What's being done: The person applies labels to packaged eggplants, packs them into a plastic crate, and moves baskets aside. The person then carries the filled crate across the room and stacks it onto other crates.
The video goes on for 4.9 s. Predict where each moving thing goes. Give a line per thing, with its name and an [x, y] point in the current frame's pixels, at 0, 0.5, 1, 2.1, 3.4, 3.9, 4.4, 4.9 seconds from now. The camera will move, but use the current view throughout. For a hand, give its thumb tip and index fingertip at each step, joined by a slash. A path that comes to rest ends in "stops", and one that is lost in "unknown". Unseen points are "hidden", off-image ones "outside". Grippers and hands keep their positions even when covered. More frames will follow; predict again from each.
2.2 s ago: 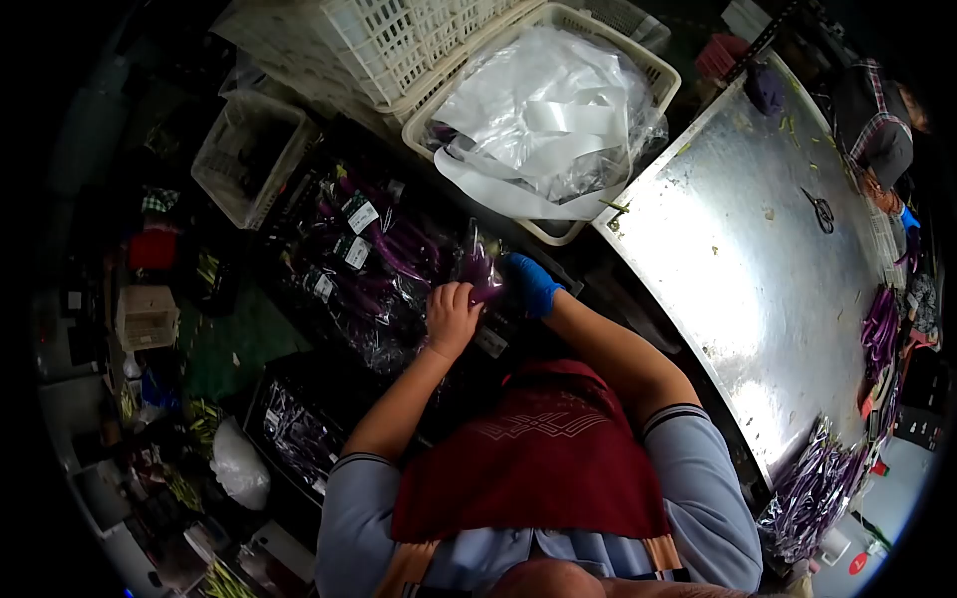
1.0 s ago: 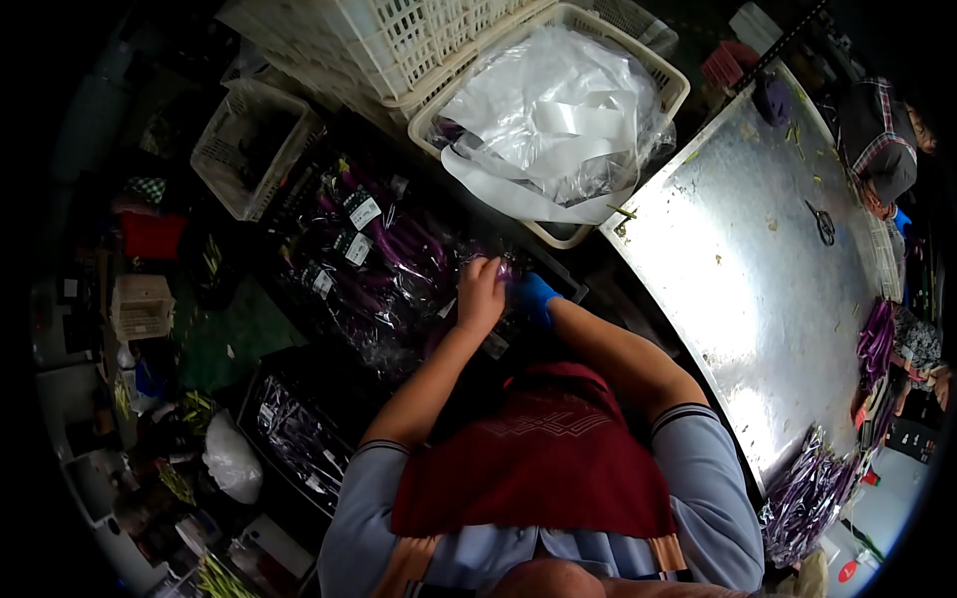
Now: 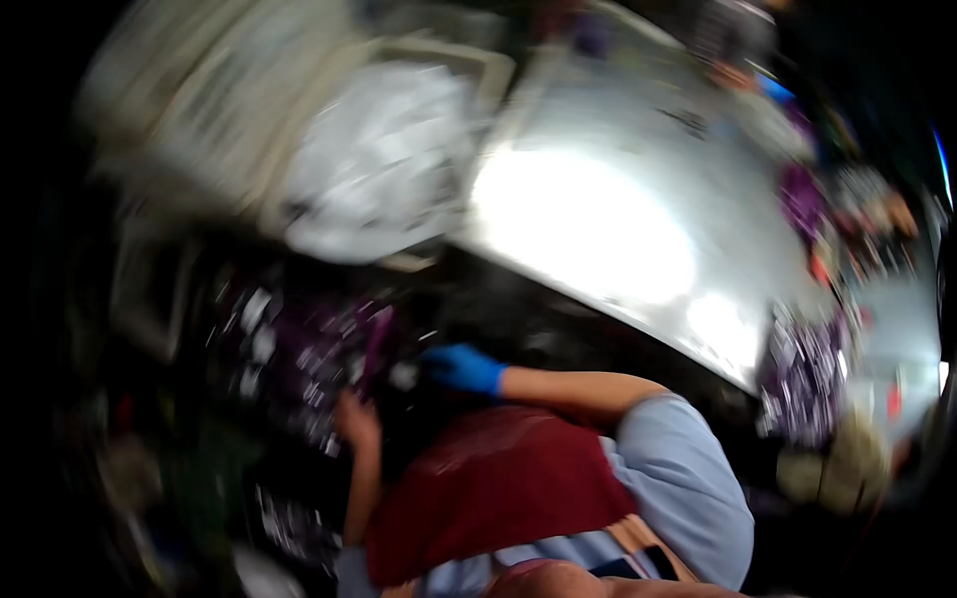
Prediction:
bag of eggplants: hidden [792, 368] [782, 349] [624, 244] stops
strip of labels: hidden hidden hidden hidden [535, 449] [600, 455] [569, 453] [615, 431]
green and white label: hidden hidden hidden hidden hidden [606, 455] [573, 451] [621, 429]
left hand: [370, 405]/[348, 390] [388, 411]/[364, 388] [323, 311]/[320, 304] [468, 403]/[473, 387] [469, 399]/[473, 389] [570, 491]/[578, 482] [568, 456]/[574, 453] [619, 425]/[616, 430]
right hand: [430, 376]/[416, 362] [717, 322]/[729, 313] [765, 376]/[770, 375] [576, 388]/[580, 380] [545, 440]/[544, 435] [630, 429]/[625, 419] [593, 441]/[594, 426] [623, 417]/[617, 408]

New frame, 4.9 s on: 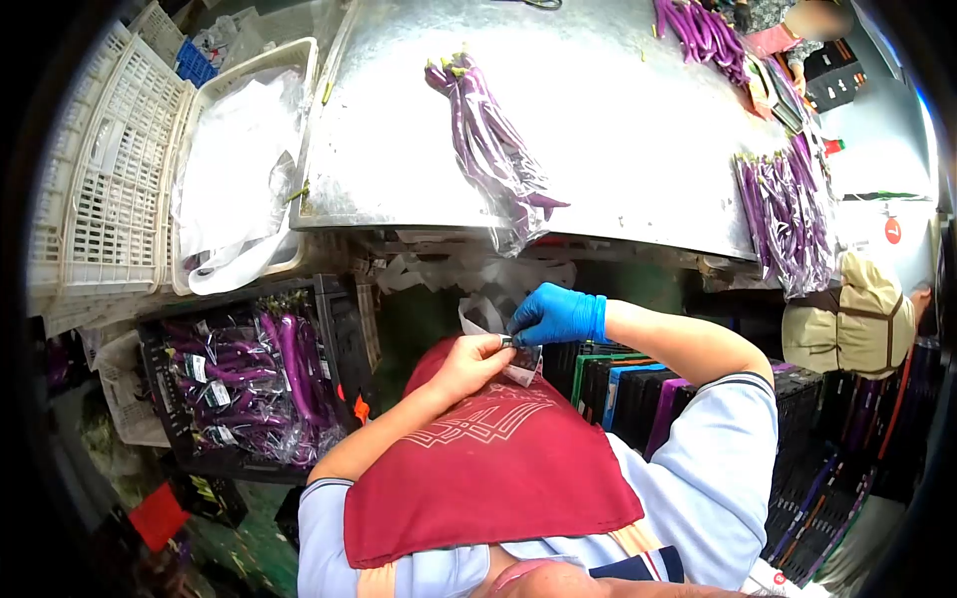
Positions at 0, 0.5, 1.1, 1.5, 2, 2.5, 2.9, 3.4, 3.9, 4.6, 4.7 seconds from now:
bag of eggplants: [490, 147] [490, 147] [490, 147] [490, 147] [490, 147] [490, 147] [489, 140] [409, 125] stops
strip of labels: [517, 359] [511, 334] [518, 323] [540, 312] [532, 293] [525, 299] [536, 293] [607, 279] [651, 229] stops
bag of eggplants: hidden hidden hidden hidden hidden hidden hidden hidden [807, 224] [685, 156] [685, 156]
green and white label: [517, 356] [511, 330] [517, 320] [539, 308] [530, 244] [498, 48] [473, 78] stops
left hand: [516, 352]/[519, 357] [504, 330]/[512, 329] [508, 324]/[513, 321] [528, 311]/[533, 310] [520, 304]/[526, 303] [516, 308]/[520, 309] [529, 302]/[534, 298] [602, 280]/[598, 282] [648, 226]/[645, 231] stops
right hand: [520, 340]/[514, 331] [509, 313]/[503, 311] [513, 302]/[508, 298] [533, 294]/[525, 292] [539, 245]/[532, 248] [515, 49]/[510, 44] [531, 128]/[532, 110] [601, 120]/[599, 107] [809, 237]/[821, 231] [767, 181]/[781, 172] [795, 213]/[819, 207]

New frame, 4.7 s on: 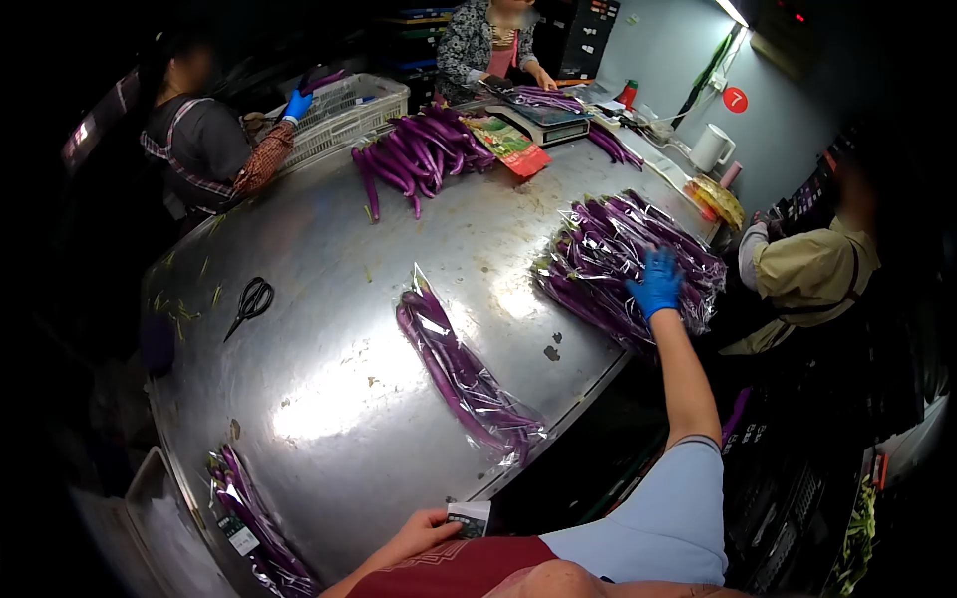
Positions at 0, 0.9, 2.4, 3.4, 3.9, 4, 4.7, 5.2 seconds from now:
strip of labels: [468, 519] [471, 519] [437, 564] [453, 580] [443, 561] [443, 553] stops
bag of eggplants: hidden [634, 252] [348, 428] [348, 428] [348, 428] [348, 428] [348, 428] [389, 409]
green and white label: hidden hidden [427, 572] [447, 580] [438, 561] [421, 519] [328, 415] [375, 395]
left hand: [459, 525]/[467, 522] [462, 524]/[470, 518] [421, 573]/[437, 561] [440, 574]/[448, 571] [431, 561]/[439, 551] [433, 560]/[440, 551] [433, 560]/[441, 551] [430, 553]/[439, 546]
right hand: [631, 281]/[652, 245] [641, 268]/[657, 251] [426, 553]/[427, 542] [448, 566]/[448, 556] [435, 550]/[434, 539] [432, 523]/[429, 515] [350, 439]/[351, 434] [409, 402]/[418, 403]

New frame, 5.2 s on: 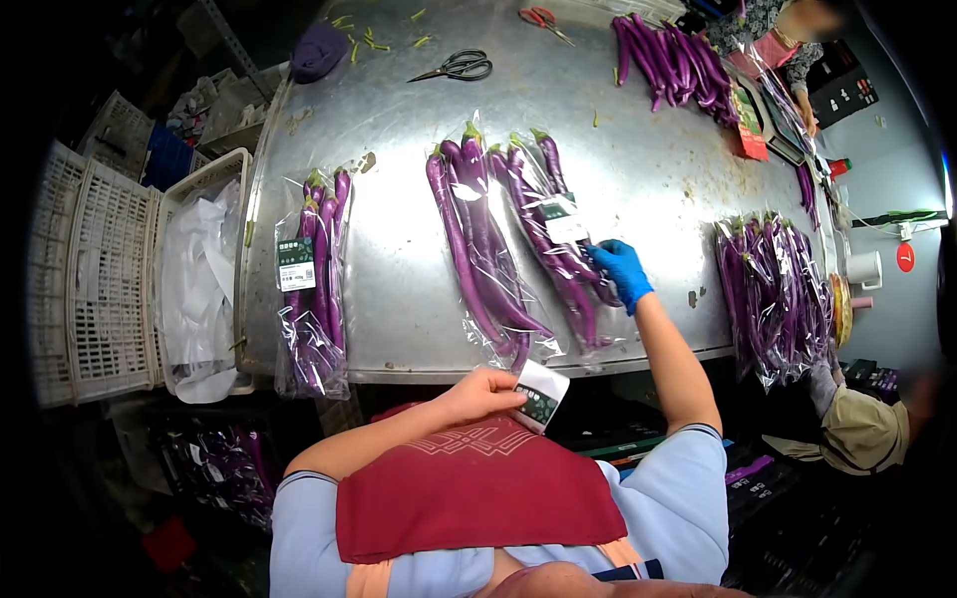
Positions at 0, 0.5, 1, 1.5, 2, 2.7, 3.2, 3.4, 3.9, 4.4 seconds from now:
strip of labels: [538, 398] [549, 406] [542, 413] [533, 439] [525, 431] [526, 392] [517, 396] [523, 395] [570, 421] hidden
green and white label: [562, 218] [577, 227] stops
green and white label: hidden [544, 408] [547, 405] [533, 438] [527, 430] [560, 303] [465, 196] [476, 222] stops
left hand: [522, 398]/[530, 395] [530, 403]/[542, 399] [522, 422]/[524, 424] [527, 431]/[536, 427] [517, 419]/[521, 422] [508, 412]/[511, 413] [499, 405]/[504, 406] [504, 405]/[508, 405] [540, 415]/[542, 414] [484, 276]/[459, 264]
right hand: [590, 247]/[593, 253] [542, 376]/[541, 367] [549, 362]/[549, 344] [548, 419]/[541, 398] [528, 418]/[534, 411] [559, 306]/[555, 304] [472, 231]/[472, 230] [474, 287]/[475, 281] [551, 419]/[553, 407] [610, 247]/[614, 242]

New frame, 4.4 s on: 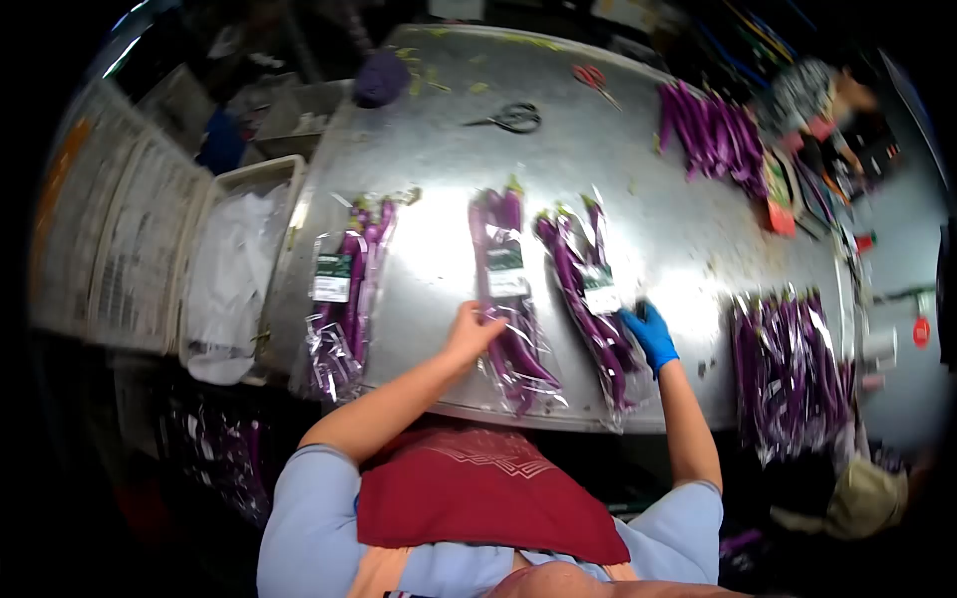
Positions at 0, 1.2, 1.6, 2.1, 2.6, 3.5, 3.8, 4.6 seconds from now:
bag of eggplants: [508, 296] [407, 293] [409, 300] [238, 352] [202, 487] [262, 467] [230, 491] [247, 461]
bag of eggplants: [595, 302] [471, 305] [459, 299] [288, 309] [187, 397] [191, 396] [187, 384] [188, 395]
green and white label: [600, 290] [466, 288] [447, 287] [253, 360] [163, 428] [160, 421] [155, 412] [152, 426]
green and white label: [505, 274] [408, 269] [415, 274] [230, 366] [189, 490] [245, 461] [220, 495] [243, 461]
left hand: [505, 322]/[484, 307] [395, 308]/[382, 290] [409, 317]/[408, 304] [229, 427]/[221, 386] [193, 512]/[190, 493] [264, 495]/[260, 482] [217, 508]/[216, 496] [244, 484]/[219, 472]
right hand: [627, 311]/[631, 307] [466, 322]/[461, 309] [449, 316]/[446, 302] [288, 389]/[285, 346] [191, 439]/[190, 416] [189, 429]/[191, 406] [188, 420]/[188, 394] [192, 427]/[189, 406]

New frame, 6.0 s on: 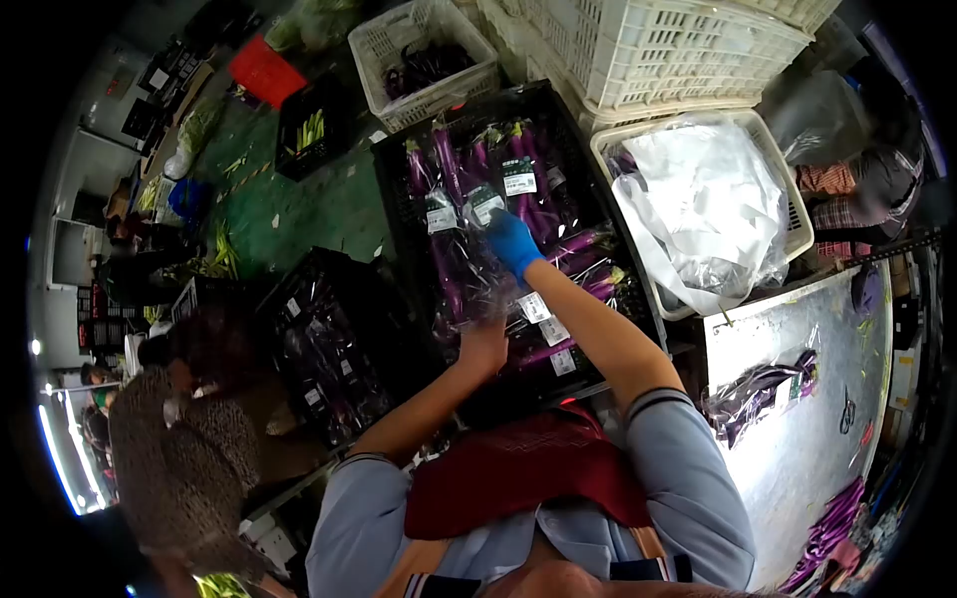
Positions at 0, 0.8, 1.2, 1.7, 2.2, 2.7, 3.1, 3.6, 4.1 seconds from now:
bag of eggplants: [763, 395] [788, 406] [743, 351] [510, 218] hidden hidden hidden hidden hidden
bag of eggplants: hidden hidden hidden hidden hidden outside outside [767, 552] [783, 475]
green and white label: hidden [795, 383] [738, 309] [497, 185] hidden hidden hidden hidden hidden
left hand: [501, 341]/[504, 307] [568, 281]/[569, 267] [604, 315]/[608, 280] [504, 227]/[470, 209] [610, 242]/[607, 226] [779, 307]/[781, 290] [778, 290]/[780, 270] [777, 411]/[787, 404] [729, 442]/[741, 441]
right hand: [485, 231]/[488, 214] [770, 406]/[763, 400] [735, 378]/[743, 346] [536, 254]/[538, 240] [758, 419]/[769, 406] outside outside [748, 557]/[747, 562] [770, 517]/[765, 512]

